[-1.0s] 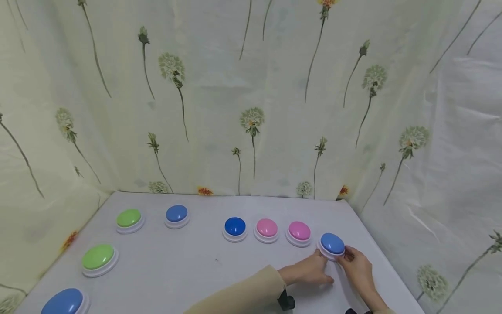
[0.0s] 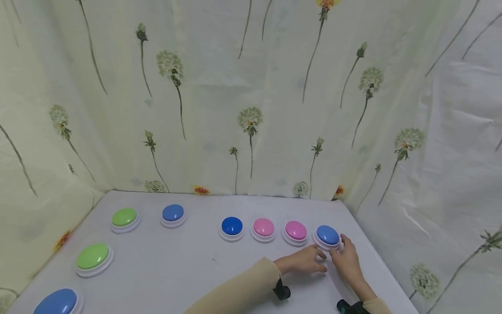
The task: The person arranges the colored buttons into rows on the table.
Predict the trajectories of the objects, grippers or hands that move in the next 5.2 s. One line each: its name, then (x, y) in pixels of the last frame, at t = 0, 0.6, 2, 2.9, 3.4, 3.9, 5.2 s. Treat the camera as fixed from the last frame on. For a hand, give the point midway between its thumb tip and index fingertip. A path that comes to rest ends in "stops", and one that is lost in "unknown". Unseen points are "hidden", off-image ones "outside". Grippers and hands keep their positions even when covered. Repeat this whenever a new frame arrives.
left hand: (334, 260) (320, 263) (220, 251) (170, 217) (171, 218) (179, 217) (180, 215)
right hand: (344, 239) (328, 234) (249, 245) (212, 213) (196, 215) (196, 214) (192, 213)

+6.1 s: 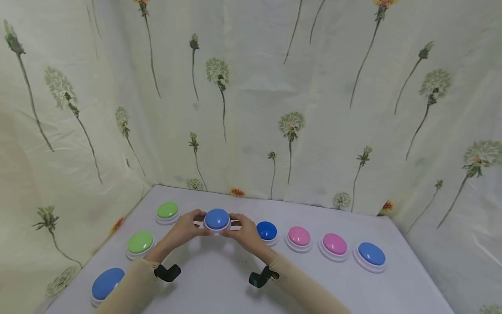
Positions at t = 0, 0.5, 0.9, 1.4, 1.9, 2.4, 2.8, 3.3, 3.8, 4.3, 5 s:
light blue button: (217, 220) (228, 242) (242, 266) (261, 267) (264, 264) stops
left hand: (224, 221) (233, 243) (246, 267) (263, 268) (265, 265) (265, 264) (263, 262) (260, 255) (252, 262) (234, 265) (150, 267)
right hand: (234, 220) (245, 242) (259, 264) (278, 267) (280, 265) (280, 265) (281, 265) (279, 258) (266, 265) (254, 268) (197, 277)

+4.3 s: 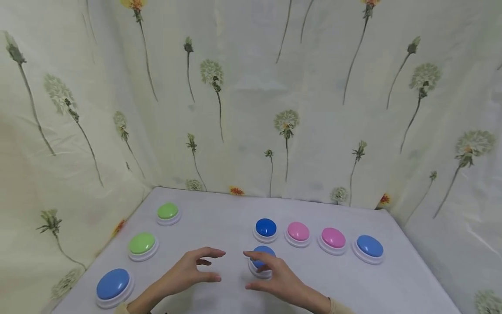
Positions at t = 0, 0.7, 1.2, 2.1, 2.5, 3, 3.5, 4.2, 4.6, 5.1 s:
light blue button: (114, 285) (114, 285) (114, 285) (114, 285) (117, 286) (125, 282) (150, 272) (207, 263) (229, 267) (263, 290)
left hand: (235, 261) (152, 266) (111, 278) (124, 280) (124, 281) (132, 277) (154, 269) (212, 261) (233, 265) (268, 288)
right hand: (254, 263) (198, 273) (171, 274) (142, 279) (141, 280) (147, 277) (171, 268) (224, 261) (246, 265) (278, 284)

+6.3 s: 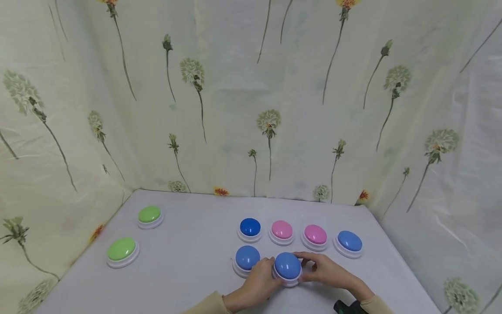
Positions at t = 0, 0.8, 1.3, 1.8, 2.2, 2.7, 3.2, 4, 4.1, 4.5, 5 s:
left hand: (290, 267) (287, 263) (286, 261) (289, 258) (277, 254) (233, 269) (194, 270) (113, 246) (108, 247) (112, 251) (127, 255)
right hand: (302, 263) (299, 259) (300, 256) (300, 251) (289, 248) (256, 263) (222, 264) (163, 255) (162, 255) (155, 253) (149, 255)

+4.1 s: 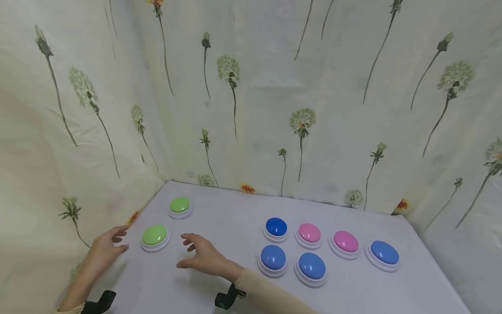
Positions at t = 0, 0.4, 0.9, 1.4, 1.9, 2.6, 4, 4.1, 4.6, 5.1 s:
green button: (155, 236) (155, 236) (155, 236) (155, 239) (155, 240) (165, 235) (253, 258) (260, 266) (286, 286) (307, 297)
left hand: (143, 233) (147, 237) (159, 242) (161, 241) (163, 240) (172, 236) (256, 262) (262, 268) (290, 287) (310, 299)
right hand: (192, 246) (184, 243) (178, 244) (176, 243) (177, 240) (186, 234) (271, 260) (278, 266) (305, 288) (326, 300)

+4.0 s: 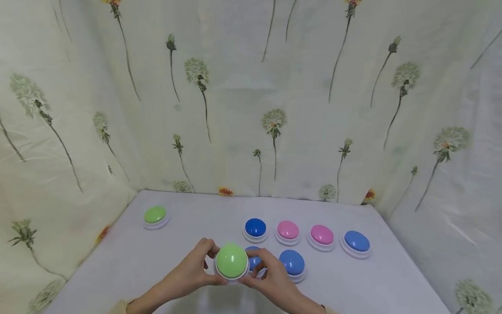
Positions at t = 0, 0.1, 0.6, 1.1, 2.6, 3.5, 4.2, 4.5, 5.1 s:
green button: (231, 262) (239, 268) (266, 285) (287, 293) (333, 275) (330, 269) stops
left hand: (235, 265) (242, 270) (270, 286) (290, 294) (331, 270) (334, 275) (326, 294) (295, 293) (251, 290)
right hand: (251, 261) (258, 266) (285, 285) (305, 293) (346, 275) (345, 270) (322, 271) (301, 277) (268, 286)

